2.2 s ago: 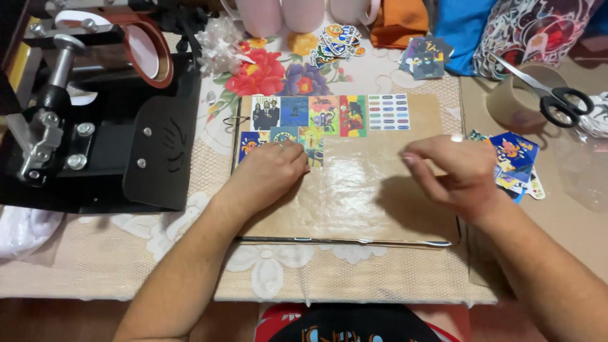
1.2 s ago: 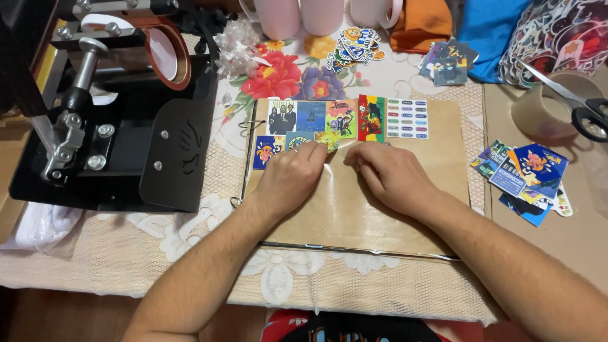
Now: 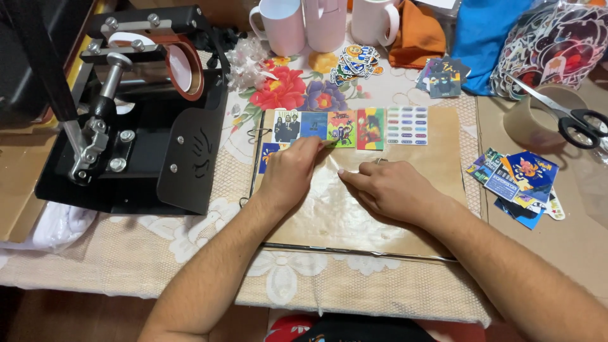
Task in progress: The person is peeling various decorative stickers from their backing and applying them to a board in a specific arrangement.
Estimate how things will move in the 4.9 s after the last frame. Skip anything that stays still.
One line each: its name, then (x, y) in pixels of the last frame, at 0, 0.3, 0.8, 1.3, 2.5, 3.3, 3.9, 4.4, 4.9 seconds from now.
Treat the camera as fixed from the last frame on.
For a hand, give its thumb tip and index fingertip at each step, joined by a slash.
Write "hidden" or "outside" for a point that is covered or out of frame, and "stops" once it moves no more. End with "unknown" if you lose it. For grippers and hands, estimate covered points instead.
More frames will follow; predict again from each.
yellow and teal cartoon sticker: (328, 143) (325, 146) (350, 161) (345, 162) (350, 161) (346, 163) (345, 169) (341, 162) (339, 161)
left hand: (322, 149)/(320, 149) (318, 143)/(319, 146) (340, 167)/(351, 161) (341, 165)/(351, 159) (343, 165)/(355, 147) (337, 161)/(354, 154) (338, 159)/(360, 159) (326, 156)/(346, 157) (322, 154)/(341, 157)
right hand: (358, 186)/(343, 177) (366, 172)/(352, 160) (360, 171)/(350, 167) (358, 163)/(356, 165) (349, 176)/(354, 179) (351, 167)/(351, 174) (359, 165)/(363, 181) (375, 152)/(369, 173) (392, 144)/(391, 172)

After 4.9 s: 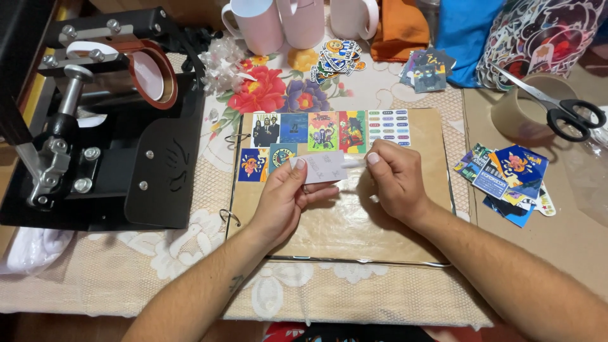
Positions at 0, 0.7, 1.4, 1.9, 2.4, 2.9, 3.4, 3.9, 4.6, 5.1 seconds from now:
yellow and teal cartoon sticker: (321, 168) (327, 165) (347, 171) (513, 172) (524, 181) stops
teal sticker with round robot logo: (282, 157) (282, 157) (282, 157) (282, 157) (282, 157) (282, 157) (286, 150) (300, 152) (339, 201) (337, 195)
small piece of clear tape: (355, 162) (373, 138) hidden hidden hidden hidden hidden hidden hidden hidden
left hand: (301, 162)/(323, 163) (322, 170)/(321, 166) (323, 178)/(316, 149) (252, 142)/(260, 135) (274, 183)/(274, 183) (282, 169)/(282, 164) (274, 158)/(273, 162) (294, 168)/(297, 166) (319, 233)/(333, 229) (323, 227)/(331, 215)
right hand: (374, 150)/(374, 178) (379, 141)/(374, 130) (373, 171)/(372, 169) (529, 202)/(526, 189) (313, 197)/(301, 182) (307, 194)/(299, 184) (309, 192)/(297, 180) (314, 177)/(309, 174) (394, 143)/(367, 175) (351, 164)/(331, 164)

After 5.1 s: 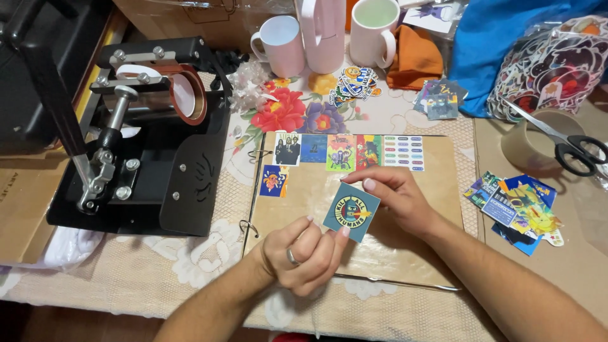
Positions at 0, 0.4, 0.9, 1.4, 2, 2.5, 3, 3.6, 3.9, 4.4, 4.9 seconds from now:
teal sticker with round robot logo: (351, 212) (350, 207) (342, 188) (345, 182) (344, 186) (337, 190) (338, 188) (329, 189) (330, 192) (323, 193) (341, 184)
left hand: (339, 242)/(347, 231) (338, 228)/(340, 219) (334, 189)/(338, 186) (337, 194)/(346, 185) (337, 194)/(346, 186) (336, 192)/(338, 188) (335, 189)/(338, 186) (334, 185)/(336, 189) (335, 187)/(337, 187) (334, 191)/(337, 193) (333, 185)/(340, 182)
right hand: (365, 183)/(346, 182) (365, 192)/(348, 173) (355, 182)/(354, 190) (350, 191)/(345, 185) (371, 177)/(366, 176) (441, 143)/(418, 134) (407, 111)/(394, 110) (244, 59)/(217, 53) (237, 44)/(216, 40) (229, 57)/(218, 39) (245, 61)/(232, 48)

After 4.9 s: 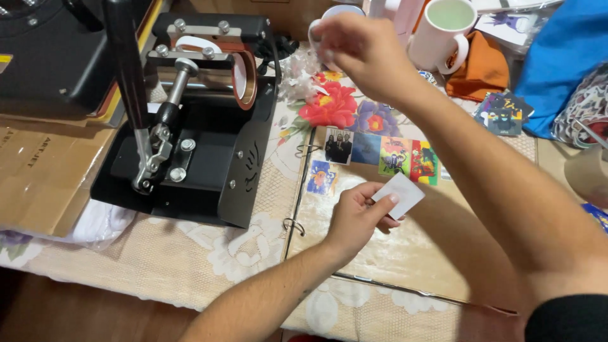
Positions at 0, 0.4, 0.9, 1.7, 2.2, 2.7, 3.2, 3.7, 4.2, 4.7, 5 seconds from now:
teal sticker with round robot logo: (399, 196) (399, 202) (405, 211) (403, 227) (404, 227) (406, 223) (415, 222) (402, 224) (410, 222) (427, 223) (412, 217)
left hand: (395, 197)/(399, 194) (400, 202)/(406, 204) (414, 211)/(408, 218) (415, 233)/(405, 229) (417, 235)/(408, 228) (415, 223)/(412, 220) (409, 230)/(413, 216) (416, 228)/(408, 228) (410, 223)/(412, 224) (398, 220)/(421, 207) (404, 219)/(398, 212)
right hand: (325, 52)/(316, 37) (429, 189)/(417, 190) (420, 212)/(417, 231) (423, 215)/(428, 238) (426, 213)/(431, 242) (427, 207)/(432, 236) (436, 202)/(441, 235) (426, 214)/(426, 237) (432, 208)/(436, 236) (449, 203)/(451, 236) (435, 203)/(441, 232)

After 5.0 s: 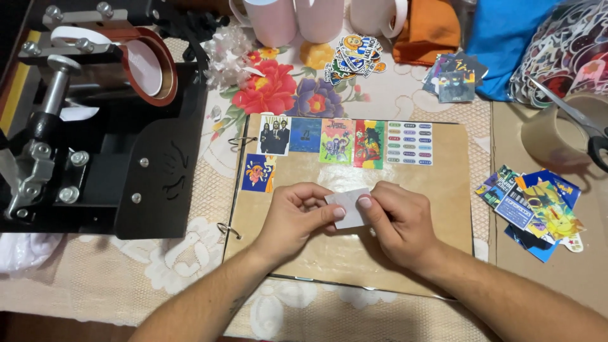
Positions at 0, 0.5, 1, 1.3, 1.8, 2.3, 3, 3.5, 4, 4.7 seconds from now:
teal sticker with round robot logo: (349, 208) (360, 184) (540, 200) (534, 208) stops
blue sticker with orange cartoon: (257, 173) (257, 173) (257, 173) (257, 173) (257, 173) (257, 173) (259, 167) (257, 165) (289, 170) (334, 197)
left hand: (343, 210)/(340, 202) (322, 188)/(337, 178) (336, 206)/(337, 191) (347, 222)/(343, 220) (343, 223)/(346, 249) (251, 193)/(255, 189) (254, 187)/(253, 182) (252, 170)/(243, 178) (267, 165)/(278, 169) (329, 204)/(327, 191)
right hand: (363, 194)/(375, 224) (385, 177)/(384, 211) (546, 222)/(565, 202) (496, 249)/(480, 227) (345, 240)/(345, 225) (331, 211)/(323, 214) (287, 230)/(275, 211) (286, 229)/(281, 203) (341, 163)/(321, 145) (344, 186)/(356, 212)

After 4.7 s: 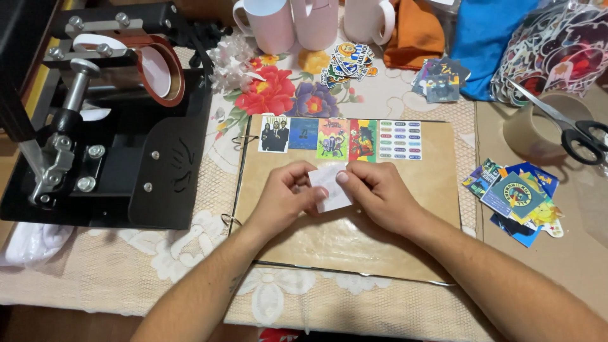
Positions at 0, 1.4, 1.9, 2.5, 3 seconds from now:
blue sticker with orange cartoon: (331, 186) (334, 186) (328, 186) (342, 173) (455, 160)
left hand: (326, 191)/(324, 180) (333, 197)/(337, 185) (337, 188)/(335, 190) (323, 190)/(334, 170) (308, 169)/(320, 166)
right hand: (340, 173)/(351, 198) (346, 173)/(353, 191) (342, 175)/(347, 192) (355, 161)/(361, 182) (482, 166)/(478, 156)

